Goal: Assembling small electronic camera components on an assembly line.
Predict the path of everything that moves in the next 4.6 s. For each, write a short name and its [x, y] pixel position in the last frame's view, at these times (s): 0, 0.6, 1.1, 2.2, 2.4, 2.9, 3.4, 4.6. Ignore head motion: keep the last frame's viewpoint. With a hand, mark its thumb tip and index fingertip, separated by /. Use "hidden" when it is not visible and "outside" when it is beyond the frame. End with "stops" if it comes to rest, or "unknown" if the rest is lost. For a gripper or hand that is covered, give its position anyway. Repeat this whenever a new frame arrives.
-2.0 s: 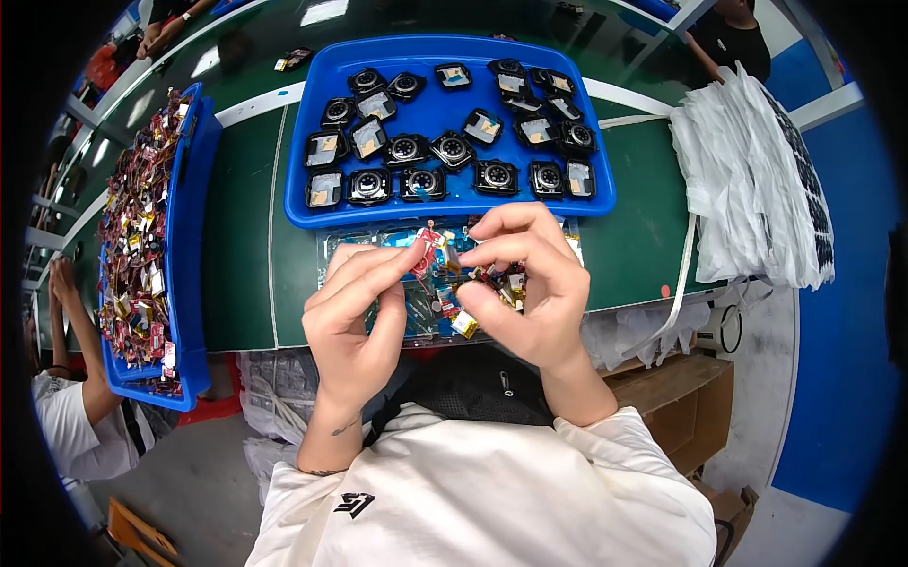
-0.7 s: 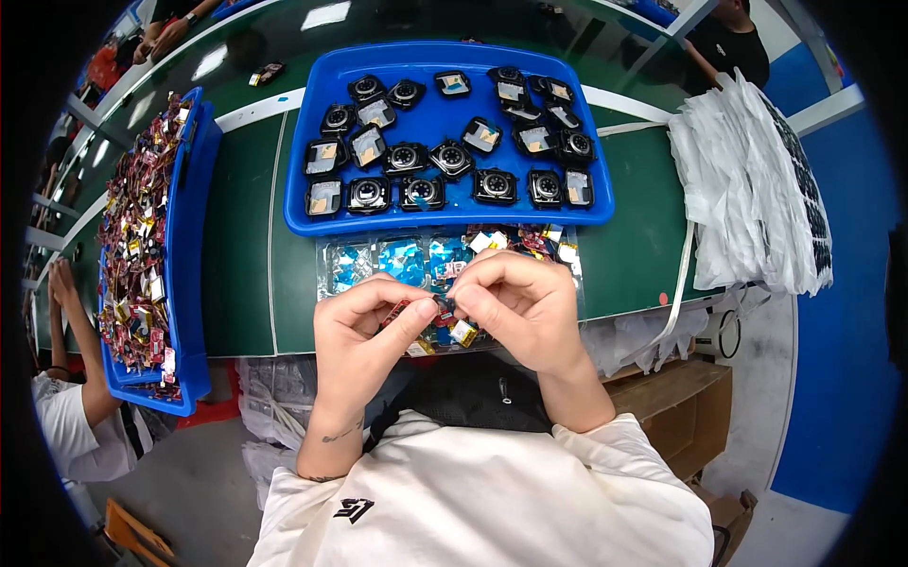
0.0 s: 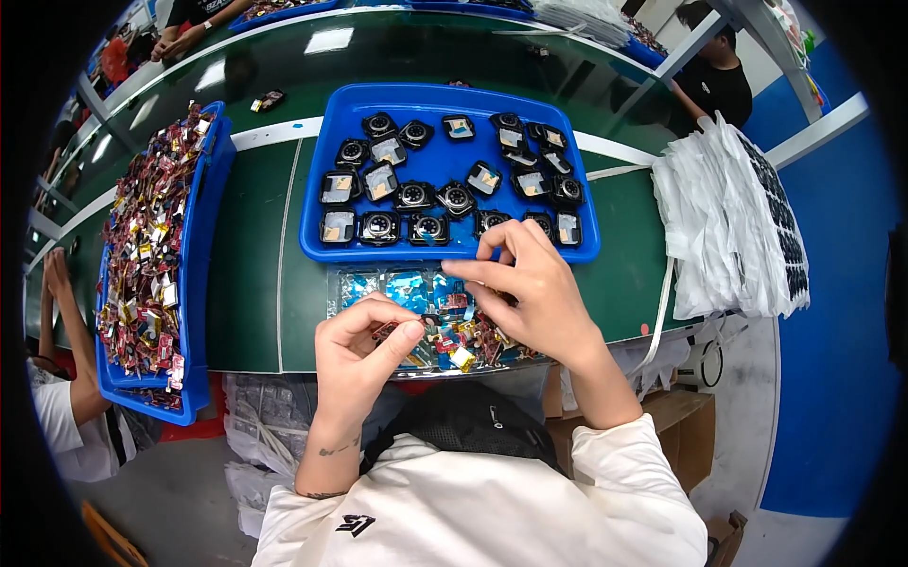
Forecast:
red circuit board with wired battery: [394, 330] [398, 330] [401, 322] [416, 293] [417, 293] [430, 299] [455, 299] [541, 84]
black square casing: [492, 223] [503, 231] [512, 240] [448, 290] [448, 290] [467, 286] [461, 298] [542, 79]
left hand: [418, 328]/[417, 321] [423, 326]/[419, 327] [431, 318]/[428, 309] [429, 286]/[425, 283] [432, 288]/[427, 283] [429, 303]/[425, 287] [433, 306]/[422, 281] [416, 305]/[415, 283]
right hand: [471, 297]/[466, 264] [494, 268]/[495, 222] [506, 241]/[504, 206] [447, 300]/[439, 264] [449, 294]/[444, 265] [467, 284]/[468, 258] [458, 304]/[460, 279] [546, 73]/[548, 77]

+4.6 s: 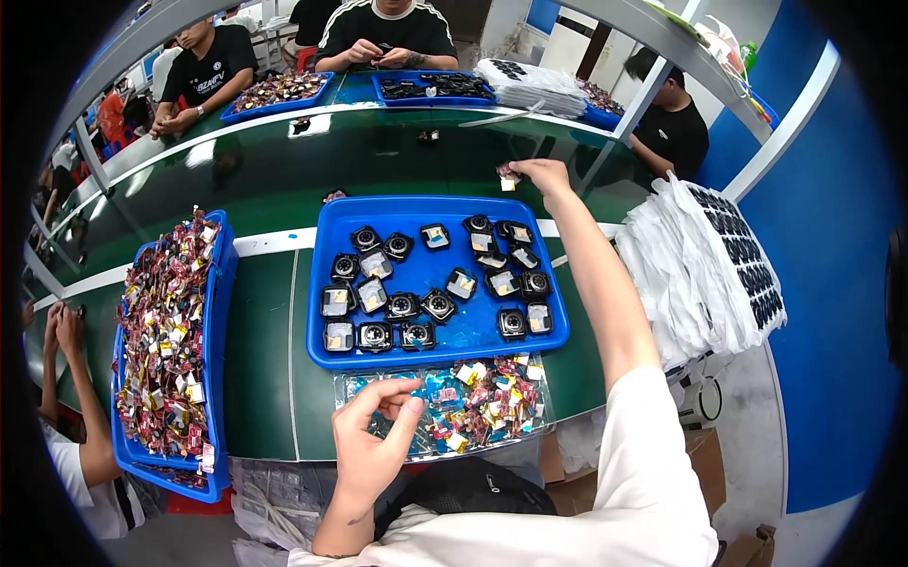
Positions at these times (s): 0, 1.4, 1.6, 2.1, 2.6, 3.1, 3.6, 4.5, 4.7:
red circuit board with wired battery: [508, 177] hidden hidden [475, 230] stops
red circuit board with wired battery: hidden [446, 426] [446, 426] [439, 424] [428, 423] [425, 422] [433, 429] [436, 447] [434, 449]
left hand: [414, 400]/[411, 382] [383, 402]/[377, 398] [404, 418]/[394, 409] [416, 426]/[413, 423] [409, 424]/[394, 424] [418, 426]/[408, 419] [432, 427]/[425, 419] [437, 441]/[434, 435] [436, 441]/[434, 436]
right hand: [511, 166]/[514, 168] [464, 438]/[456, 412] [460, 455]/[453, 429] [442, 432]/[440, 408] [441, 422]/[436, 411] [439, 419]/[434, 406] [447, 414]/[438, 403] [470, 420]/[454, 428] [455, 447]/[446, 431]

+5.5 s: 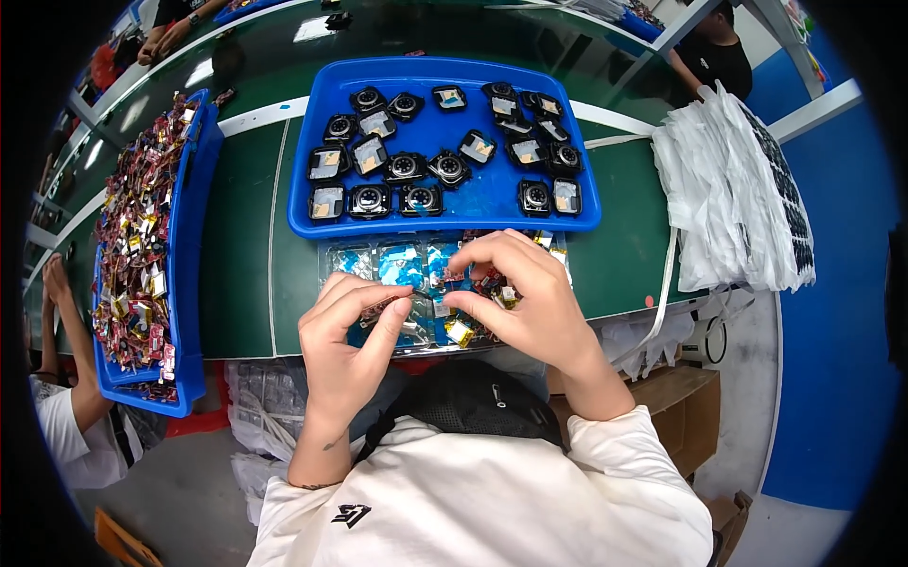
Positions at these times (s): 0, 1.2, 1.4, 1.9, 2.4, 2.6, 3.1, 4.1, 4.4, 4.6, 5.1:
red circuit board with wired battery: [386, 308] [391, 326] [391, 322] [400, 294] [400, 291] [396, 291] [428, 293] [457, 291] [459, 293] [459, 305] [501, 34]
black square casing: [448, 167] [475, 191] [488, 154] [443, 280] [443, 292] [439, 293] [449, 278] [461, 285] [468, 289] [468, 298] [502, 35]
left hand: [402, 303]/[398, 296] [414, 319]/[409, 315] [409, 319]/[403, 313] [426, 299]/[423, 296] [425, 296]/[418, 291] [420, 294]/[413, 293] [439, 298]/[435, 284] [450, 302]/[438, 288] [453, 309]/[429, 300] [457, 319]/[436, 308] [250, 267]/[274, 255]
right hand: [462, 284]/[472, 266] [493, 206]/[468, 165] [498, 180]/[481, 139] [462, 273]/[437, 239] [449, 294]/[431, 255] [445, 298]/[433, 260] [461, 281]/[460, 258] [465, 298]/[478, 282] [468, 305]/[462, 272] [478, 307]/[466, 279] [501, 34]/[503, 35]

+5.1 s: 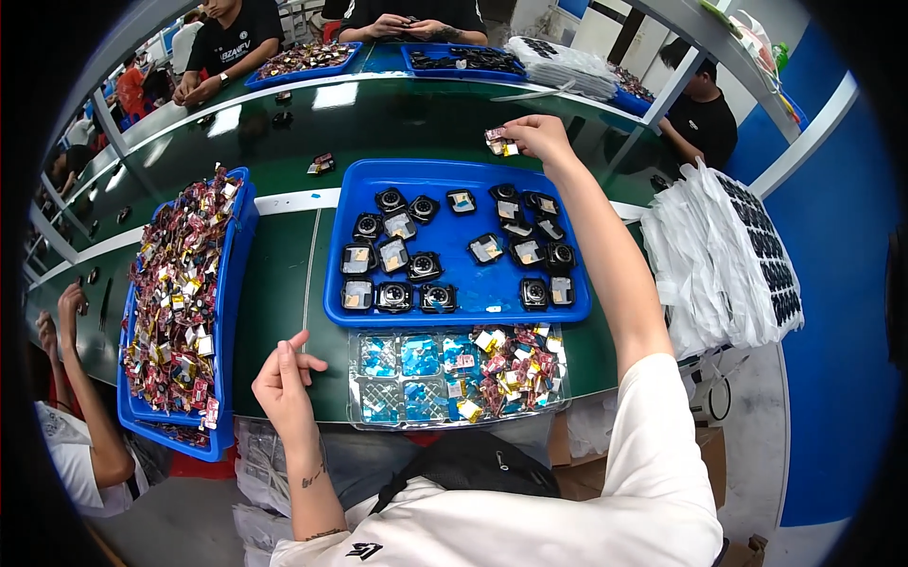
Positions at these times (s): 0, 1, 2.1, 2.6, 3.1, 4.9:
red circuit board with wired battery: [501, 142] [404, 171] stops
black square casing: [502, 137] [465, 187] stops
red circuit board with wired battery: [495, 347] [491, 344] [441, 364] [451, 368] [434, 347] [426, 387]
left hand: [286, 342]/[306, 333] [318, 347]/[325, 372] [440, 380]/[432, 369] [440, 374]/[441, 369] [425, 359]/[429, 343] [435, 392]/[434, 383]
right hand: [502, 134]/[503, 134] [507, 352]/[506, 340] [451, 377]/[448, 355] [462, 355]/[464, 348] [450, 385]/[453, 312] [463, 373]/[459, 367]

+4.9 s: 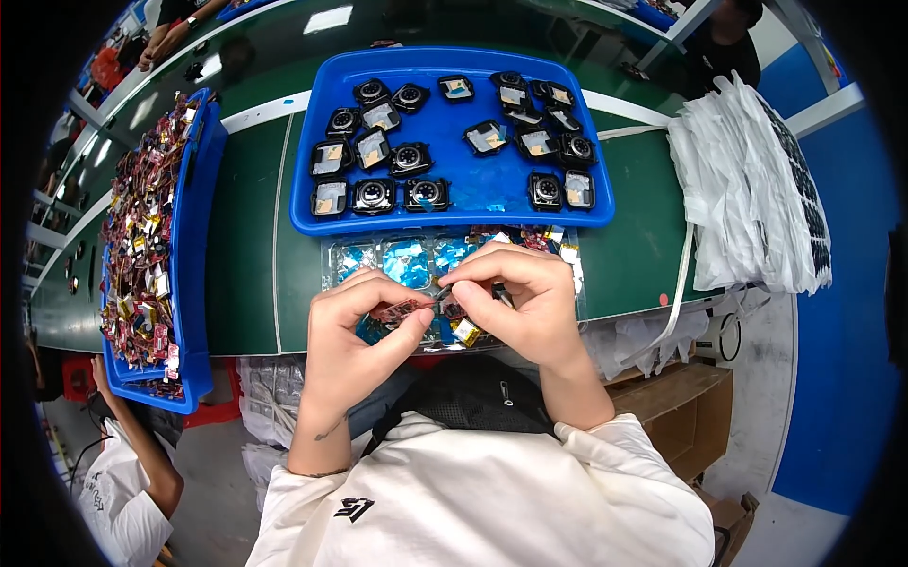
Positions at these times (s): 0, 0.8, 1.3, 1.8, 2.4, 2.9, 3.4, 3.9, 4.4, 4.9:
red circuit board with wired battery: [414, 306] [423, 315] [359, 255] [372, 259] [433, 299] [440, 314] [426, 312] [380, 278] [376, 272] [424, 256]
black square casing: hidden hidden [526, 118] [480, 150] [479, 211] [463, 220] [469, 218] [437, 249] [430, 252] [462, 250]
black casing with grey insert: [487, 137] [487, 137] [487, 137] [461, 169] [449, 166] stops
left hand: [424, 313]/[423, 301] [442, 329]/[436, 323] [374, 256]/[376, 264] [383, 257]/[385, 264] [440, 307]/[434, 304] [448, 316]/[438, 312] [439, 314]/[433, 313] [414, 260]/[411, 266] [407, 249]/[408, 254] [416, 267]/[415, 253]
right hand: [458, 289]/[453, 281] [459, 303]/[458, 299] [518, 127]/[507, 106] [478, 150]/[483, 131] [471, 209]/[485, 192] [455, 214]/[468, 201] [458, 214]/[473, 201] [434, 255]/[431, 215] [428, 258]/[424, 226] [458, 244]/[466, 220]

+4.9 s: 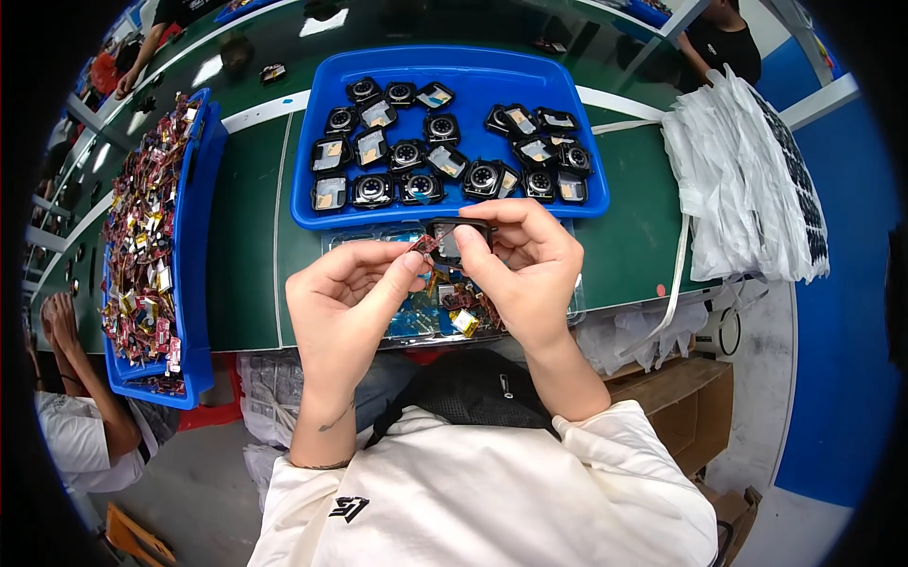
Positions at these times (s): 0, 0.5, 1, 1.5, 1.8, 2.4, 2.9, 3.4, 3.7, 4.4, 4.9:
red circuit board with wired battery: [423, 247] [430, 253] [418, 268] [439, 302] outside [623, 40] [593, 47] stops
black square casing: [460, 240] [448, 250] [434, 265] [449, 293] [573, 64] [613, 75] stops
red circuit board with wired battery: hidden hidden hidden hidden hidden hidden hidden hidden hidden [439, 263] [457, 292]
left hand: [415, 258]/[414, 244] [424, 269]/[418, 261] [412, 280]/[399, 268] [414, 293]/[416, 269] [261, 253]/[267, 234] [289, 255]/[288, 242] [297, 245]/[301, 240] [322, 241]/[320, 234] [312, 239]/[311, 232] [287, 253]/[291, 247] [343, 274]/[341, 262]
right hand: [456, 235]/[464, 211] [444, 255]/[456, 236] [439, 282]/[430, 252] [478, 312]/[465, 311] [591, 79]/[584, 72] [604, 86]/[621, 76] [657, 101]/[657, 92] [639, 105]/[643, 108] [638, 82]/[635, 87] [419, 229]/[412, 221] [473, 313]/[469, 293]

